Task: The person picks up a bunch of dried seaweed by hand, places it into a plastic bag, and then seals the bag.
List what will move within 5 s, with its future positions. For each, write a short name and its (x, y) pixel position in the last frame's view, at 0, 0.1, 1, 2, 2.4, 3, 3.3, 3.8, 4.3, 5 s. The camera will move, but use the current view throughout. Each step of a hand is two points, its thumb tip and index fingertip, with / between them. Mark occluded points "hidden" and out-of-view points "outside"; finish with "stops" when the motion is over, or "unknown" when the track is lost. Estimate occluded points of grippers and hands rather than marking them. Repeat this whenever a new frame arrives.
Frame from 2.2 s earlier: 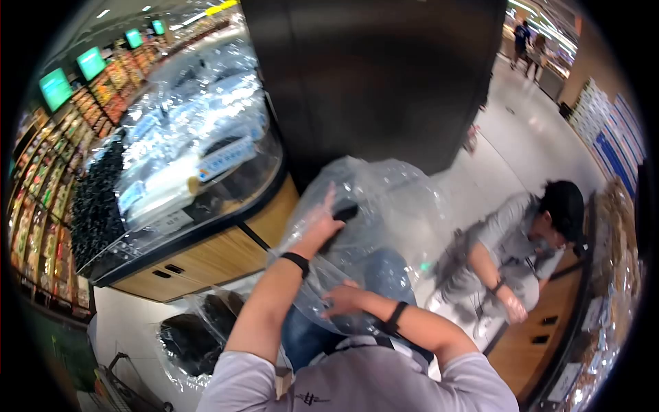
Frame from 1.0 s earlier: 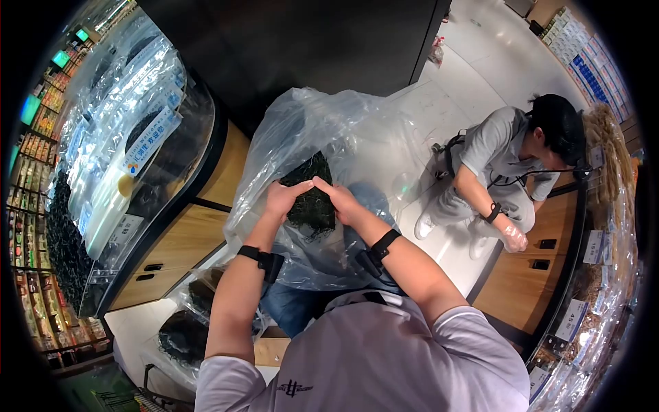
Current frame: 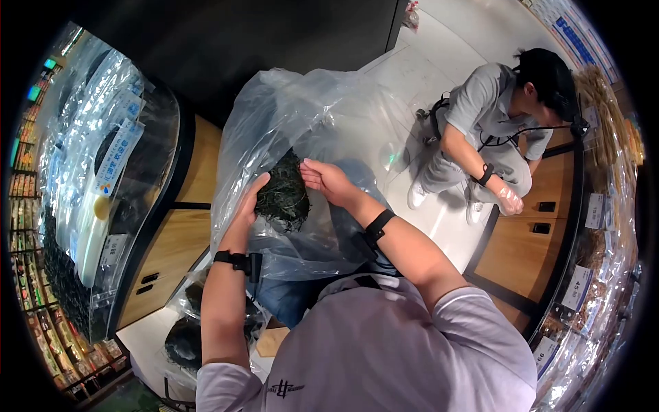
bunch of dark dried seaweed: (283, 193) (283, 193) (290, 191) (299, 182) (298, 183) (286, 188) (287, 185) (290, 188) (296, 186) (291, 184)
left hand: (266, 170)/(273, 172) (266, 172)/(273, 173) (287, 172)/(282, 168) (305, 199)/(285, 169) (307, 201)/(289, 165) (291, 183)/(272, 158) (289, 181)/(274, 165) (285, 180)/(278, 165) (291, 177)/(285, 165) (284, 174)/(282, 159)
right hand: (306, 157)/(298, 163) (306, 159)/(298, 164) (293, 166)/(308, 152) (305, 184)/(303, 160) (303, 180)/(300, 159) (311, 164)/(313, 159) (299, 162)/(308, 149) (291, 180)/(290, 179) (295, 184)/(294, 178) (292, 179)/(291, 173)

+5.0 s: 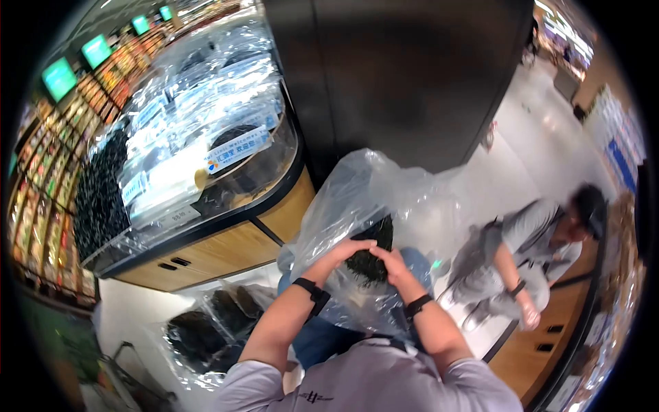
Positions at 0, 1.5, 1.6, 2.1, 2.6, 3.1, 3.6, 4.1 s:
small clear zip bag: hidden hidden hidden (218, 194) (295, 278) (290, 281) (325, 288) (338, 290)
left hand: (375, 240)/(371, 229) (169, 162)/(159, 161) (156, 154)/(152, 156) (185, 222)/(186, 210) (251, 294)/(248, 294) (239, 272)/(234, 270) (273, 316)/(275, 287) (335, 315)/(333, 290)

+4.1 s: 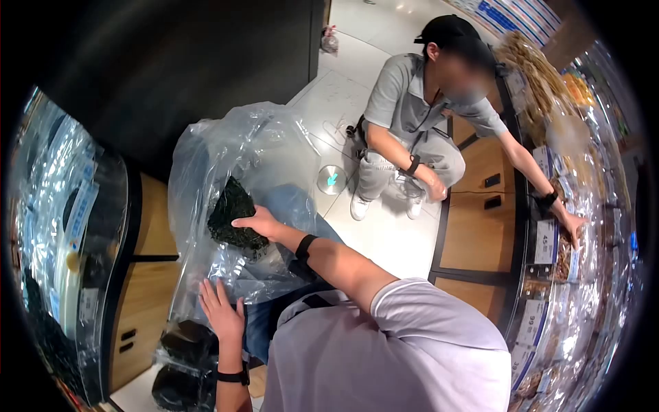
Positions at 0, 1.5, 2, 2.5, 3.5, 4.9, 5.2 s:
bunch of dark dried seaweed: (235, 216) (245, 203) (244, 204) (242, 204) (244, 205) (249, 196) (252, 201)
small clear zip bag: (221, 276) (193, 295) (205, 306) (216, 304) (213, 290) (171, 294) (134, 320)
left hand: (237, 299)/(216, 279) (158, 297)/(176, 300) (171, 297)/(185, 294) (150, 312)/(166, 314) (212, 319)/(197, 309) (178, 325)/(176, 323) (154, 354)/(152, 367)
right hand: (235, 221)/(234, 211) (247, 202)/(246, 201) (246, 201)/(245, 200) (245, 202)/(244, 201) (248, 201)/(247, 199) (250, 194)/(250, 193) (251, 192)/(248, 195)

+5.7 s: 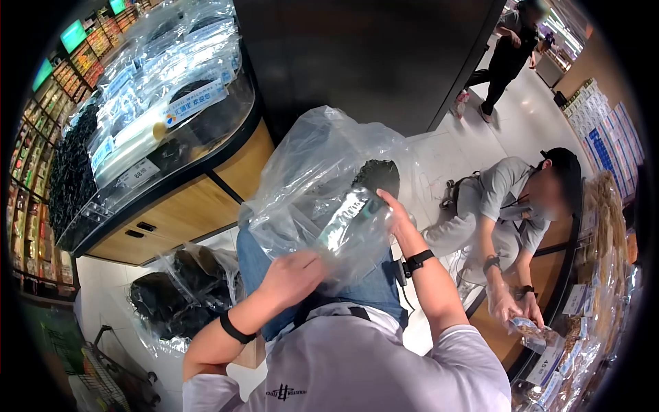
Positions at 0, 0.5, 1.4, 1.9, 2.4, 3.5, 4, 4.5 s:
bunch of dark dried seaweed: (373, 191) (375, 184) (351, 177) (348, 180) (352, 178) (355, 187) (343, 210) (342, 213)
small clear zip bag: (335, 235) (333, 173) (315, 151) (324, 158) (329, 167) (338, 175) (331, 168) (331, 175)
left hand: (328, 266)/(313, 267) (307, 197)/(311, 192) (296, 134)/(293, 135) (322, 180)/(309, 170) (330, 196)/(328, 183) (318, 189)/(317, 189) (331, 191)/(333, 182) (323, 190)/(324, 183)
right hand: (378, 188)/(372, 192) (380, 178)/(375, 184) (354, 176)/(355, 178) (360, 176)/(347, 177) (364, 175)/(347, 169) (360, 183)/(357, 183) (352, 207)/(348, 205) (359, 211)/(348, 212)

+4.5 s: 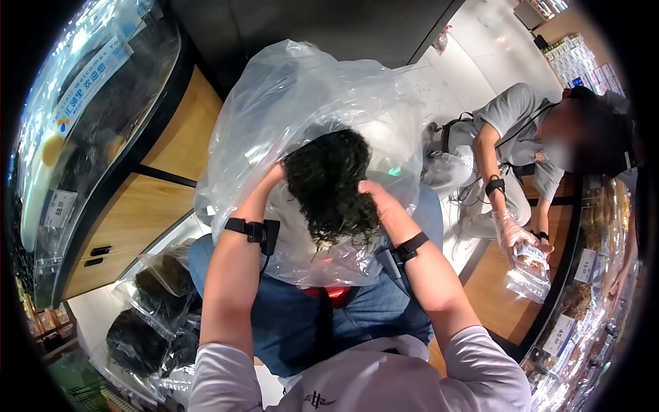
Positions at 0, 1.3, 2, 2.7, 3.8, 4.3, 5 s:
bunch of dark dried seaweed: (332, 185) (332, 184) (326, 175) (322, 179) (316, 189) (305, 193) (306, 191)
left hand: (296, 151)/(295, 140) (295, 141)/(291, 132) (296, 157)/(300, 165) (293, 156)/(295, 157) (307, 176)/(299, 167) (305, 181)/(297, 172) (308, 183)/(301, 166)
right hand: (356, 182)/(339, 183) (352, 191)/(335, 164) (338, 176)/(331, 157) (332, 182)/(327, 153) (312, 186)/(322, 148) (300, 193)/(316, 154) (317, 175)/(315, 144)

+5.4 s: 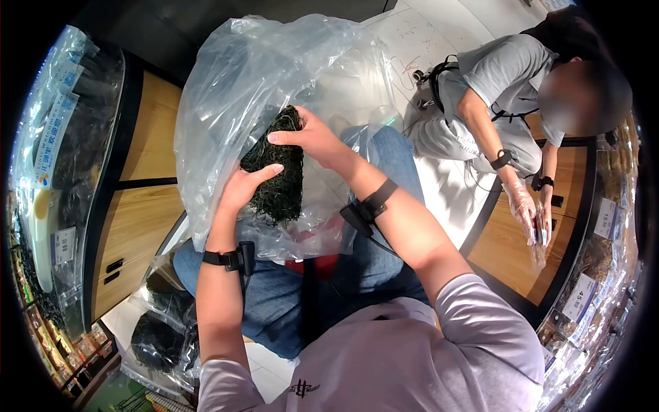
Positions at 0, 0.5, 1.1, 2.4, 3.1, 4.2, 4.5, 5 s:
bunch of dark dried seaweed: (274, 166) (273, 166) (254, 168) (234, 173) (237, 175) (267, 189) (270, 187) (279, 189)
small clear zip bag: (249, 113) (249, 113) (249, 113) (262, 105) (253, 106) (254, 121) (253, 127) (265, 130)
left hand: (279, 164)/(274, 147) (270, 152)/(266, 142) (241, 157)/(241, 145) (206, 150)/(218, 143) (224, 154)/(231, 147) (282, 165)/(267, 153) (273, 149)/(269, 145) (286, 173)/(284, 165)
right hand: (271, 135)/(273, 118) (268, 133)/(272, 115) (304, 87)/(285, 79) (313, 116)/(312, 114) (274, 133)/(280, 133) (263, 129)/(271, 126) (260, 147)/(267, 141) (273, 143)/(277, 138)

